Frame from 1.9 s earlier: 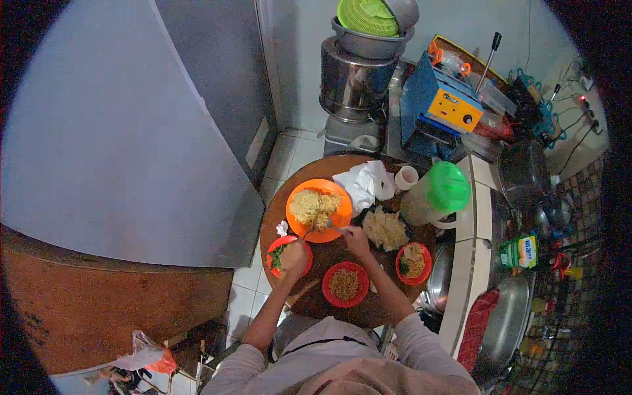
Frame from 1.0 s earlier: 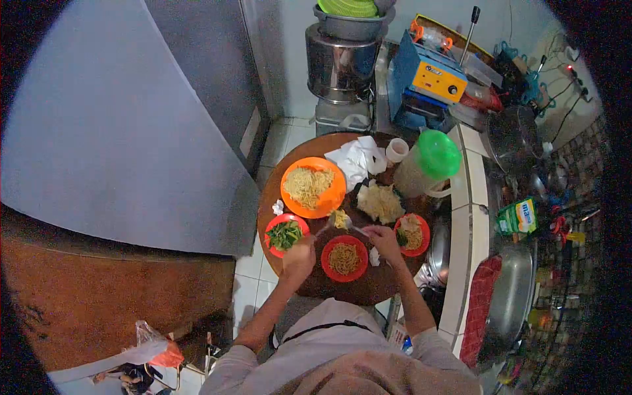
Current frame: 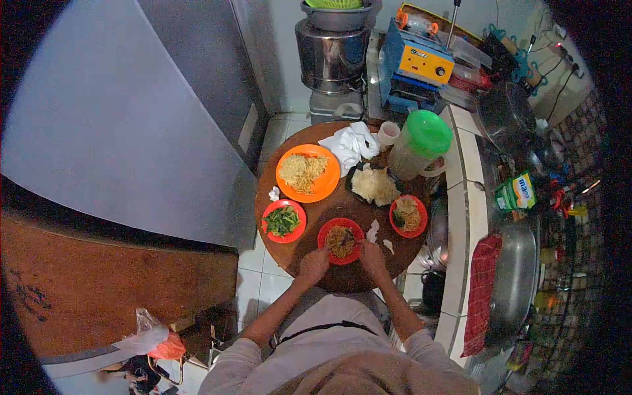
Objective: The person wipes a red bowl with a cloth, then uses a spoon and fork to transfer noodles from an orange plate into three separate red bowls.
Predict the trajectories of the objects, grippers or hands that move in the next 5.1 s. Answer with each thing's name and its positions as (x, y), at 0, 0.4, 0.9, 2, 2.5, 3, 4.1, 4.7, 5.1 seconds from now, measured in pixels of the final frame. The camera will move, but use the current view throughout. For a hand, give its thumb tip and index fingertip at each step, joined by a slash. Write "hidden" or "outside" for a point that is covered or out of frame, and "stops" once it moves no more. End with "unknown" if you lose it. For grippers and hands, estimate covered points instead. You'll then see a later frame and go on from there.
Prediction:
metal spoon: (333, 243) (333, 241) (329, 244) (322, 241) (318, 237) (317, 241) stops
left hand: (324, 255)/(325, 249) (321, 253)/(321, 252) (321, 256)/(321, 250) (309, 257)/(307, 255) (306, 253)/(302, 251) (305, 255)/(300, 258) (305, 257)/(304, 253) stops
right hand: (362, 247)/(362, 245) (366, 244)/(367, 245) (369, 245)/(370, 240) (365, 247)/(364, 244) (354, 245)/(354, 242) (365, 244)/(367, 244) (368, 254)/(367, 251) (372, 253)/(376, 251) (365, 251)/(367, 249)

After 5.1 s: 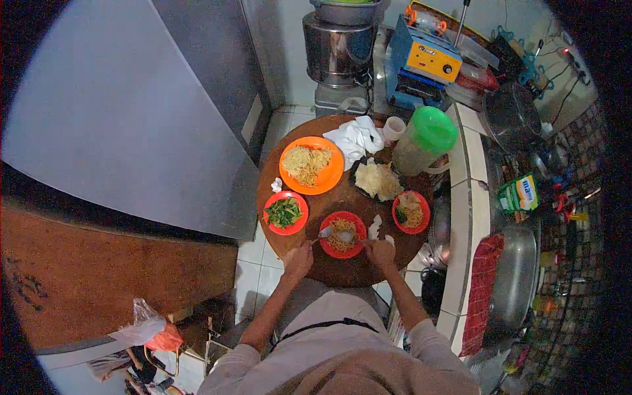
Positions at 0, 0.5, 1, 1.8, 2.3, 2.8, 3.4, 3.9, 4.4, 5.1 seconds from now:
metal spoon: (324, 234) (320, 233) (323, 234) (322, 235) (320, 230) (323, 226) (310, 213) (302, 195) (302, 186) (303, 188)
metal fork: (349, 238) (357, 246) (353, 236) (347, 246) (356, 237) (359, 231) (331, 176) (321, 176) (325, 157) (324, 167)
left hand: (309, 248)/(308, 246) (307, 249)/(303, 247) (309, 250)/(307, 246) (307, 247)/(304, 247) (305, 252)/(303, 252) (310, 244)/(308, 242) (301, 233)/(297, 232) (294, 215)/(290, 214) (294, 204)/(290, 203) (293, 208)/(289, 207)
right hand: (367, 246)/(369, 244) (374, 244)/(381, 245) (366, 246)/(369, 245) (358, 253)/(363, 255) (369, 245)/(374, 245) (373, 244)/(374, 238) (343, 193)/(336, 177) (332, 190)/(325, 176) (338, 170)/(333, 159) (335, 173)/(335, 171)

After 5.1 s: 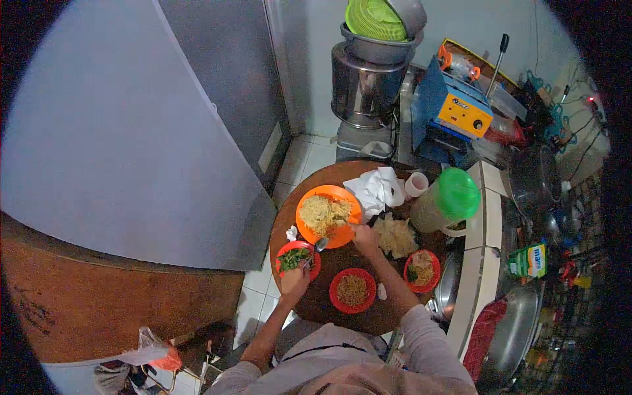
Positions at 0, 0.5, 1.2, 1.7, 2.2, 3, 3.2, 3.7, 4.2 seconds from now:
metal spoon: (319, 247) (322, 248) (323, 250) (322, 252) (319, 253) (323, 284) (332, 294) (340, 295) (342, 286)
metal fork: (343, 223) (349, 222) (352, 223) (345, 234) (351, 225) (362, 285) (368, 291) (371, 290) (372, 294)
left hand: (307, 267)/(303, 264) (310, 268)/(306, 267) (310, 270)/(306, 266) (310, 271)/(306, 269) (306, 272)/(302, 270) (310, 302)/(305, 302) (318, 310)/(313, 308) (326, 308)/(323, 304) (328, 299)/(326, 295)
right hand: (353, 231)/(353, 228) (362, 231)/(358, 225) (364, 233)/(356, 224) (355, 234)/(351, 232) (364, 229)/(362, 228) (376, 291)/(377, 288) (375, 300)/(375, 293) (383, 304)/(382, 298) (383, 301)/(382, 296)

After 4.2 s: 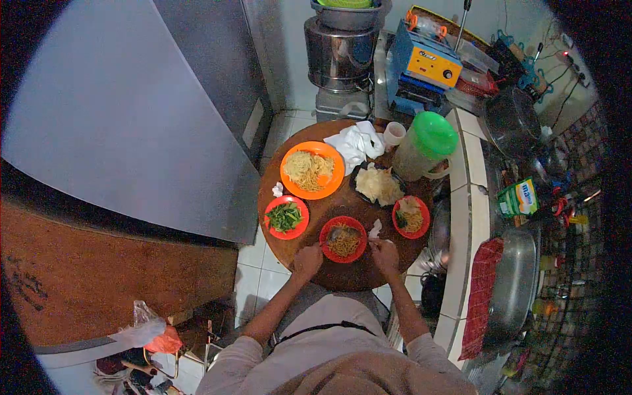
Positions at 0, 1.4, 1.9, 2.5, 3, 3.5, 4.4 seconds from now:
right hand: (374, 244)/(373, 239) (368, 260)/(362, 246) (372, 263)/(367, 249) (376, 247)/(374, 240) (373, 251)/(369, 242) (371, 263)/(366, 249) (371, 251)/(368, 244)

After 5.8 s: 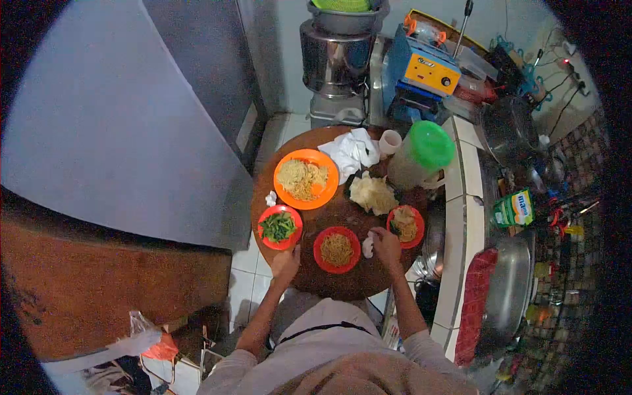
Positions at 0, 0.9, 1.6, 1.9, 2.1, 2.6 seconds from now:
metal spoon: (295, 245) (301, 187) (301, 186) (300, 187) (298, 191) (302, 198)
metal fork: (370, 231) (332, 173) (329, 177) (331, 176) (327, 181) (325, 184)
left hand: (297, 249)/(294, 250) (299, 196)/(296, 197) (297, 199)/(295, 201) (296, 200)/(294, 200) (295, 203)/(294, 204) (292, 212)/(292, 209)
right hand: (376, 235)/(376, 232) (350, 184)/(342, 176) (352, 187)/(339, 177) (348, 183)/(339, 174) (345, 189)/(343, 185) (339, 192)/(343, 194)

